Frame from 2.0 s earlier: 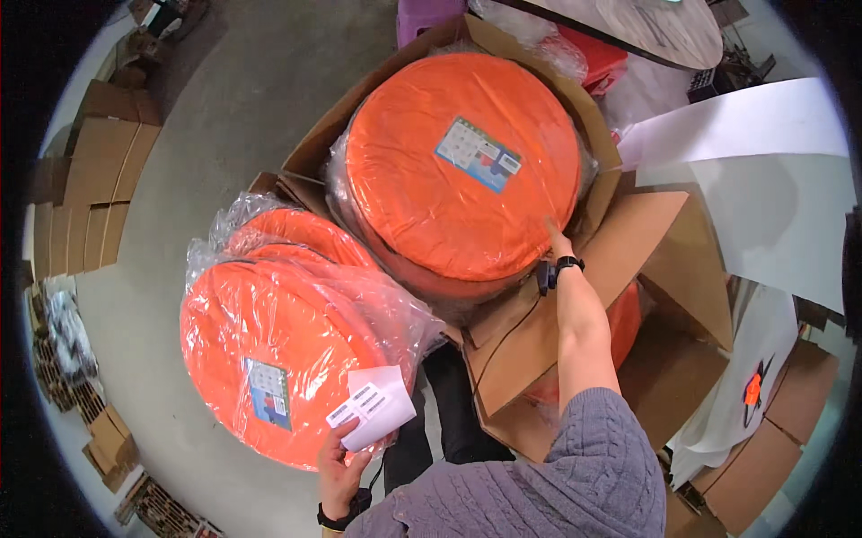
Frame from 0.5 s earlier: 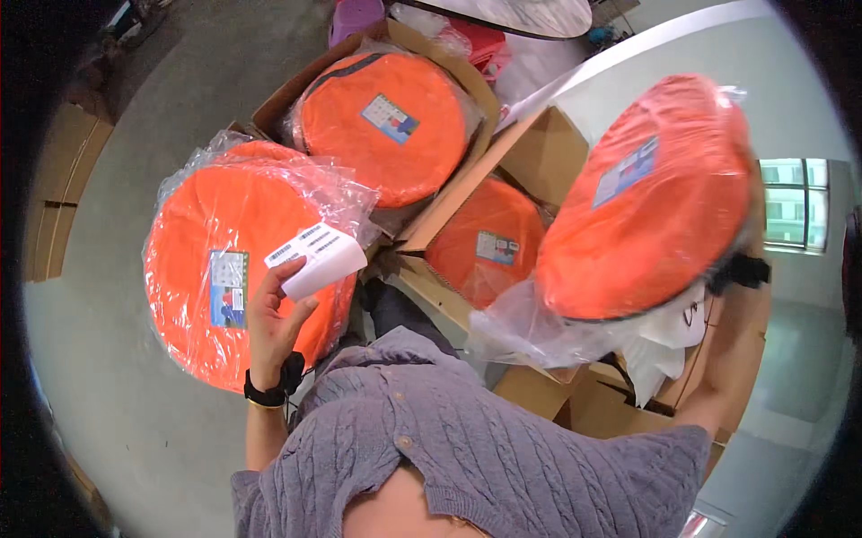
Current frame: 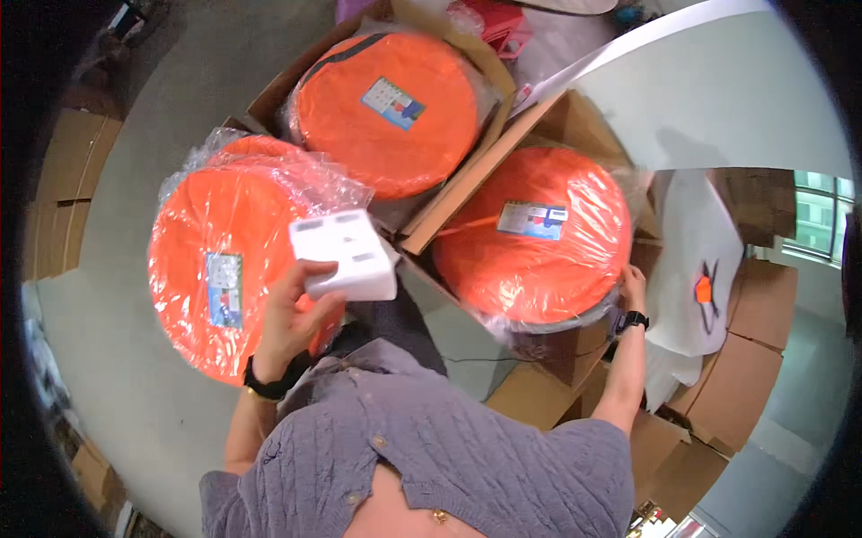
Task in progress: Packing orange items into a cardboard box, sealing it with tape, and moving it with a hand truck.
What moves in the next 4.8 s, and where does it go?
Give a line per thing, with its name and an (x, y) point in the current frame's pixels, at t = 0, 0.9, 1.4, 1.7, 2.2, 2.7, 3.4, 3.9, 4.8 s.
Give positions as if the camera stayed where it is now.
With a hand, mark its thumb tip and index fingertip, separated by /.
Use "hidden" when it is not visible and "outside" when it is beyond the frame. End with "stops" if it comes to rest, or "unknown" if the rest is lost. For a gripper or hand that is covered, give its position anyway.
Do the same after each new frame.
round orange bag in plastic wrap: (533, 237) (508, 210) (508, 210) (508, 210) (508, 210) (508, 210) (508, 210) (508, 210) hidden
round orange bag with black strap in plastic wrap: (387, 113) (387, 113) (387, 113) (387, 113) (387, 113) (385, 124) (396, 69) (666, 254) (521, 230)
white barcode label sheet: (342, 256) (355, 205) (334, 170) (327, 196) (323, 220) (316, 223) (283, 268) (287, 273) (387, 235)
small barcode sticker: hidden hidden (354, 168) (429, 78) (421, 118) (427, 125) (401, 29) (683, 169) hidden
left hand: (339, 297)/(331, 269) (350, 227)/(341, 195) (337, 202)/(325, 181) (313, 217)/(302, 210) (316, 242)/(308, 237) (308, 252)/(297, 241) (290, 302)/(266, 274) (290, 310)/(272, 275) (379, 266)/(374, 231)
right hand: (620, 266)/(620, 265) (394, 208)/(390, 178) (378, 151)/(376, 139) (433, 80)/(434, 84) (419, 114)/(427, 119) (444, 160)/(456, 173) (469, 89)/(460, 59) (796, 224)/(773, 198) (451, 250)/(448, 222)

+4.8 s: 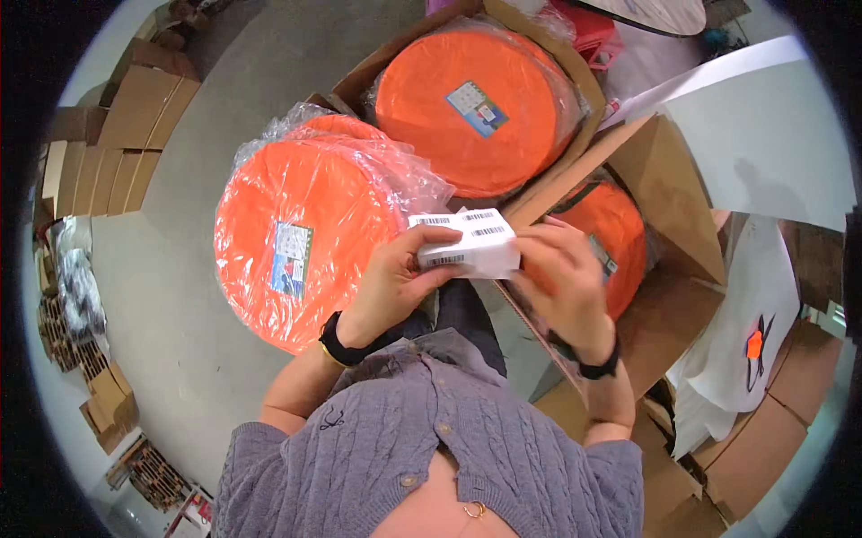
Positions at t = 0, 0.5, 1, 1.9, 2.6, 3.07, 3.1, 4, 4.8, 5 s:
round orange bag in plastic wrap: (467, 114) (467, 114) (467, 114) (467, 114) (468, 110) (496, 70) (515, 70) (622, 267) (588, 235) (588, 235)
white barcode label sheet: (465, 243) (411, 194) (414, 177) (411, 217) (403, 222) (363, 248) (363, 249) (437, 251) (416, 218) (404, 201)
small barcode sticker: hidden hidden (457, 86) (498, 140) (504, 127) (503, 32) (520, 27) (654, 262) hidden hidden
left hand: (450, 272)/(452, 236) (425, 236)/(406, 192) (391, 204)/(380, 191) (396, 241)/(386, 236) (389, 259)/(378, 241) (360, 294)/(345, 264) (354, 296)/(339, 265) (423, 286)/(421, 257) (423, 253)/(423, 225) (400, 238)/(398, 218)
right hand: (524, 270)/(527, 243) (441, 212)/(433, 185) (470, 86)/(469, 86) (503, 138)/(518, 143) (528, 160)/(529, 174) (566, 63)/(565, 50) (588, 64)/(585, 47) (691, 320)/(686, 310) (441, 237)/(442, 218) (427, 221)/(428, 211)

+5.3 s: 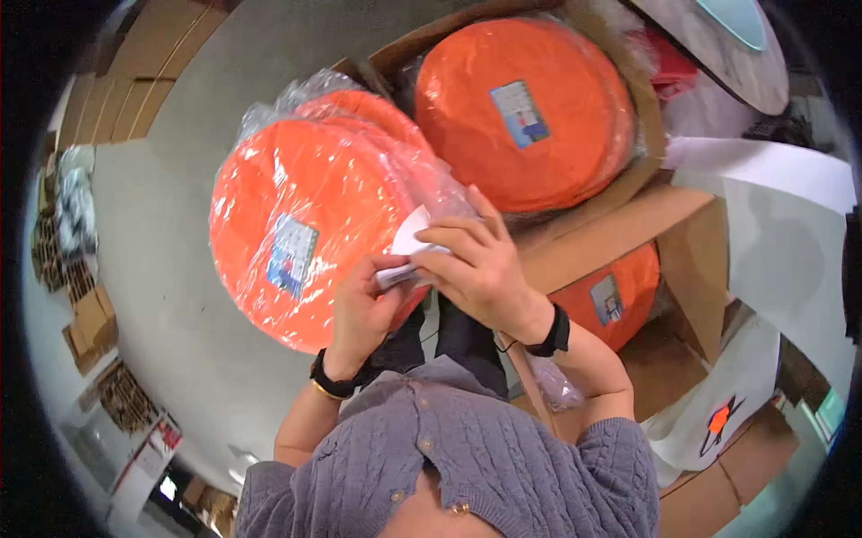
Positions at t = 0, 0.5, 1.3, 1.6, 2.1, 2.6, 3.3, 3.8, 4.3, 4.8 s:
round orange bag in plastic wrap: (515, 114) (515, 114) (515, 114) (508, 116) (511, 114) (553, 76) (659, 490) (601, 309) stops
white barcode label sheet: (411, 249) (434, 240) (427, 250) (424, 255) (420, 267) (353, 283) (390, 356) (493, 378) (509, 379) (452, 313)
small barcode sticker: hidden (548, 112) (536, 138) (528, 140) (533, 135) (547, 44) (703, 463) hidden hidden hidden
small barcode sticker: hidden hidden hidden hidden hidden hidden hidden hidden (535, 394) (590, 239)
left hand: (405, 284)/(405, 261) (393, 290)/(377, 261) (404, 294)/(386, 277) (402, 301)/(384, 280) (393, 318)/(377, 294) (332, 349)/(314, 317) (363, 397)/(357, 366) (469, 418)/(470, 394) (482, 404)/(483, 387) (422, 338)/(410, 308)
right hand: (432, 274)/(428, 259) (551, 121)/(549, 123) (537, 136)/(540, 145) (541, 178)/(563, 193) (550, 187)/(546, 197) (613, 97)/(613, 80) outside/(718, 521) (655, 409)/(665, 401) (541, 400)/(557, 387) (625, 225)/(626, 227)

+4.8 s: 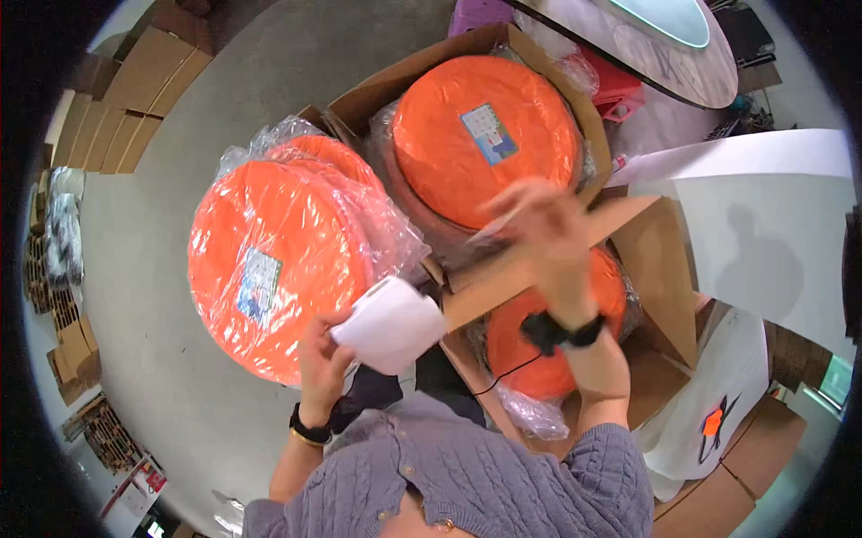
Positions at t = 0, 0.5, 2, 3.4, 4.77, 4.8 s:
round orange bag in plastic wrap: (485, 140) (485, 140) (476, 116) (638, 457) (553, 309) (551, 309)
white barcode label sheet: (391, 324) (364, 337) (339, 336) (294, 300) stops
small barcode sticker: (490, 229) (503, 164) (512, 107) (672, 428) (550, 311) (547, 311)
left hand: (358, 344)/(349, 318) (344, 339)/(335, 327) (308, 354)/(290, 333) (554, 379)/(558, 378) (490, 257)/(480, 253) (490, 258)/(481, 255)
right hand: (522, 211)/(524, 213) (507, 158)/(510, 163) (540, 145)/(532, 144) (709, 514)/(712, 499) (572, 360)/(575, 363) (567, 362)/(570, 365)

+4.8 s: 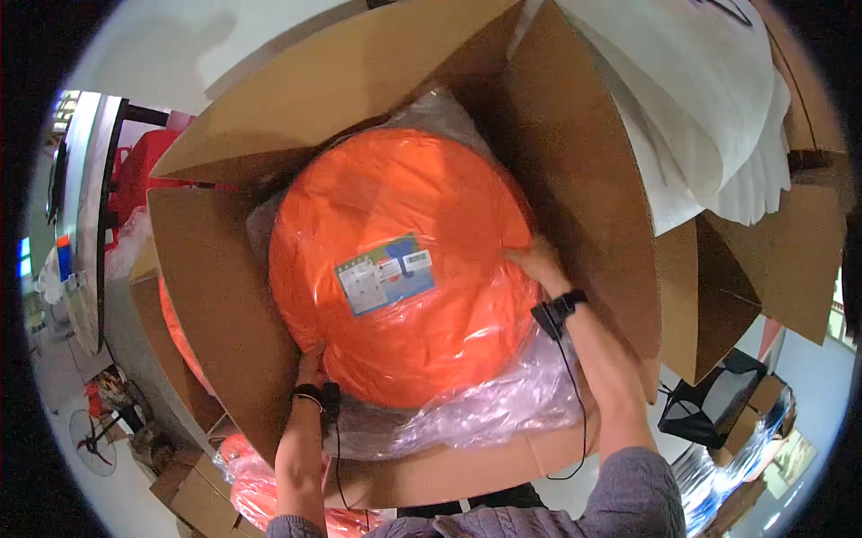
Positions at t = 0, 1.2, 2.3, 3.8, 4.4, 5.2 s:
round orange bag in plastic wrap: (403, 268) (411, 252) (407, 256) (378, 241) stops
small barcode sticker: (416, 261) (446, 240) (446, 236) (416, 245) stops
left hand: (324, 337)/(330, 335) (331, 329)/(344, 329) (384, 384)/(381, 382) (379, 364)/(337, 326) (399, 326)/(354, 277) (421, 345)/(403, 275)
right hand: (503, 252)/(519, 235) (516, 259)/(518, 254) (511, 304)/(507, 286) (485, 306)/(497, 290) (478, 298)/(480, 269) (482, 304)/(479, 258)

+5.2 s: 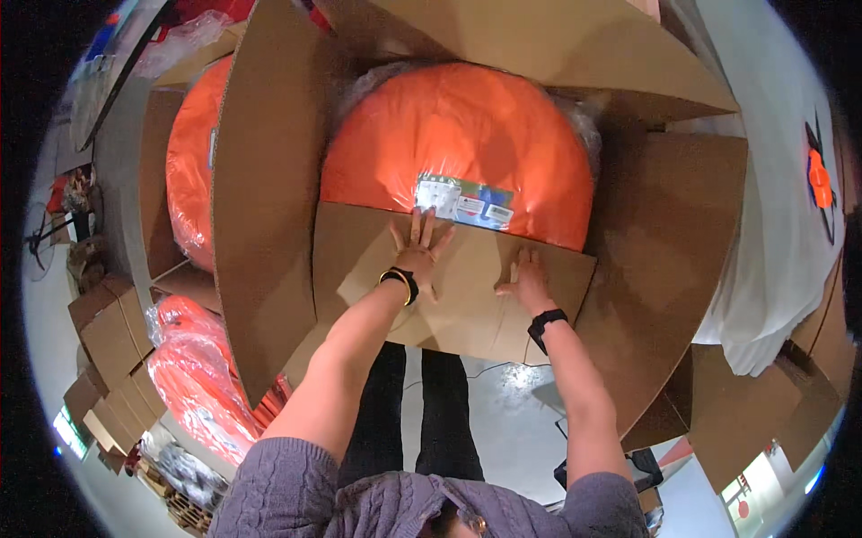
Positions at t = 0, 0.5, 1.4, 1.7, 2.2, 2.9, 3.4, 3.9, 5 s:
large cardboard box: (461, 215) (453, 203) (467, 230) (475, 223) (545, 253) (425, 216) (453, 238) (444, 232) (414, 221)
left hand: (431, 301)/(452, 227) (430, 303)/(446, 229) (431, 242)/(416, 194) (426, 232)/(418, 187) (412, 221)/(410, 180) (414, 248)/(413, 203) (248, 332)/(225, 280) (284, 342)/(256, 283) (371, 306)/(339, 260)
right hand: (501, 291)/(521, 251) (537, 162)/(567, 118) (478, 238)/(499, 204) (474, 251)/(497, 219) (609, 406)/(626, 366) (463, 262)/(482, 232) unknown

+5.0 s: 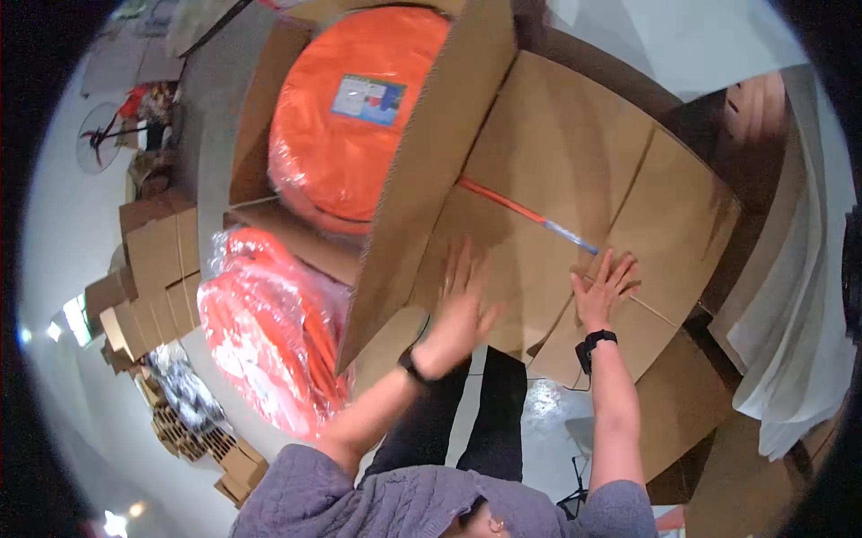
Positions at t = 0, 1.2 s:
large cardboard box: (559, 231) (579, 234)
left hand: (492, 302)/(479, 248) (533, 348)/(533, 300)
right hand: (575, 276)/(613, 250) (544, 299)/(589, 284)

